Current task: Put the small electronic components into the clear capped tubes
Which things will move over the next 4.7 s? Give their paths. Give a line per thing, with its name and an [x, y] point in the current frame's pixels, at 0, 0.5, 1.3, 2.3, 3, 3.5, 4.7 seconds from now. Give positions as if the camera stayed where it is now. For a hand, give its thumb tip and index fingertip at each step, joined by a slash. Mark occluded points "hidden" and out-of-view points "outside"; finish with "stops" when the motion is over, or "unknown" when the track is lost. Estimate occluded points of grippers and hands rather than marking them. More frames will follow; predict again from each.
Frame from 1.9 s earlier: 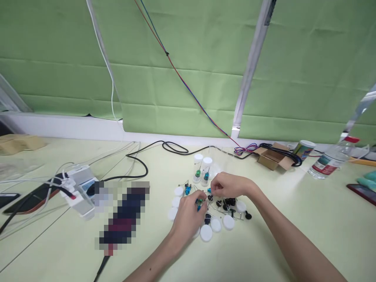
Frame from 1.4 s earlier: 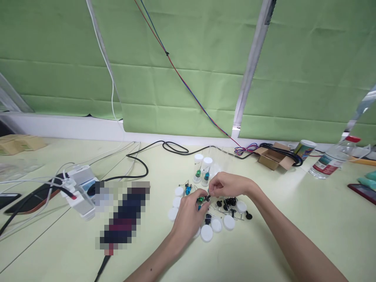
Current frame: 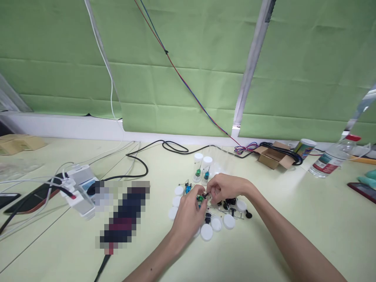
small black component: [205, 194] [205, 202] hidden hidden hidden hidden hidden
left hand: [205, 199]/[207, 195] [206, 203]/[212, 204] [205, 206]/[209, 215] [188, 188]/[186, 190] [185, 191]/[182, 192] [188, 191]/[186, 191] [187, 191]/[192, 192]
right hand: [213, 205]/[211, 198] [215, 203]/[215, 197] [210, 194]/[208, 190] [198, 250]/[206, 221] [195, 233]/[198, 230] [195, 233]/[199, 229] [204, 217]/[204, 225]

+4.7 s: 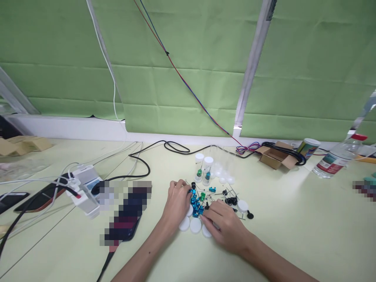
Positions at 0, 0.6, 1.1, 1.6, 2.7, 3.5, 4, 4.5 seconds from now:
small blue component: [193, 192] [205, 190] [208, 194] [208, 195] hidden [193, 180] [195, 184] [197, 187]
left hand: [189, 191]/[194, 192] [201, 192]/[207, 191] [207, 196]/[213, 197] [208, 197]/[215, 194] [202, 201]/[213, 195] [194, 181]/[198, 178] [193, 184]/[198, 180] [197, 188]/[203, 185]
right hand: [205, 217]/[205, 225] [215, 199]/[213, 189] [214, 200]/[209, 195] [214, 200]/[210, 195] [221, 190]/[217, 188] [210, 191]/[210, 196] [217, 194]/[216, 201] [219, 197]/[216, 202]

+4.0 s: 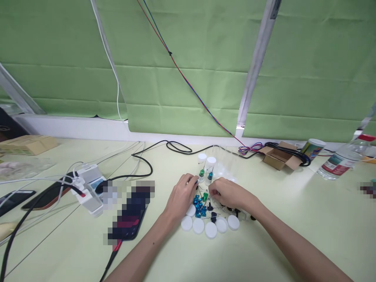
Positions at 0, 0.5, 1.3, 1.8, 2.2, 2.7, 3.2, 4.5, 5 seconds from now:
small blue component: [198, 183] [200, 187] [204, 190] [205, 191] [206, 190] [205, 190] [201, 188] stops
left hand: [196, 183]/[201, 180] [200, 188]/[206, 185] [202, 192]/[209, 187] [207, 194]/[209, 185] [208, 192]/[210, 186] [210, 192]/[210, 188] [206, 190]/[205, 187] stops
right hand: [220, 194]/[219, 201] [222, 197]/[219, 203] [220, 198]/[218, 203] [223, 199]/[219, 202] [214, 197]/[216, 202] [215, 194]/[216, 198] [219, 195]/[215, 198] [218, 194]/[218, 196] [218, 185]/[221, 190]

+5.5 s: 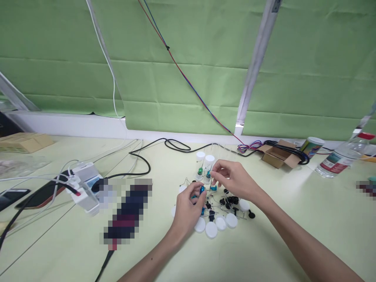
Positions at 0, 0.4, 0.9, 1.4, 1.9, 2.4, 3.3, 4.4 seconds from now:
thin metal pin: [211, 179] [208, 181] [208, 181] [208, 181] [208, 181] [208, 183] [203, 180] [200, 179]
right hand: [212, 173]/[214, 177] [211, 171]/[213, 176] [210, 172]/[213, 176] [210, 171]/[213, 176] [208, 173]/[213, 179] [209, 174]/[212, 180] [211, 179]/[212, 184] [222, 196]/[217, 201]

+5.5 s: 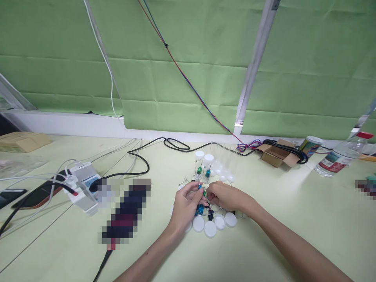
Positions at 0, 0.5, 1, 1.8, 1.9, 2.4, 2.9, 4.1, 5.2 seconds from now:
small blue component: [199, 186] [199, 187] [201, 190] [204, 192] [204, 192] [202, 192] [201, 192] [202, 192] [205, 194]
left hand: [207, 188]/[204, 184] [207, 188]/[204, 185] [203, 183]/[204, 186] [206, 186]/[206, 191] [205, 186]/[206, 191] [203, 185]/[204, 191] [203, 185]/[203, 190] [202, 185]/[203, 190] [207, 186]/[207, 191]
right hand: [216, 201]/[214, 204] [216, 198]/[216, 204] [212, 185]/[212, 192] [202, 185]/[205, 189] [202, 185]/[204, 189] [200, 186]/[202, 189] [200, 186]/[201, 189] [197, 188]/[202, 186] [201, 182]/[205, 186]

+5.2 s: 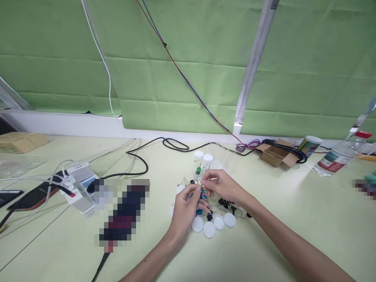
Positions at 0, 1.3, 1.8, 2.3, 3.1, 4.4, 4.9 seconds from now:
right hand: [200, 183]/[204, 186] [205, 184]/[210, 194] [204, 185]/[209, 193] [204, 185]/[209, 194] [219, 199]/[214, 202] [224, 205]/[214, 208] [227, 204]/[218, 208]

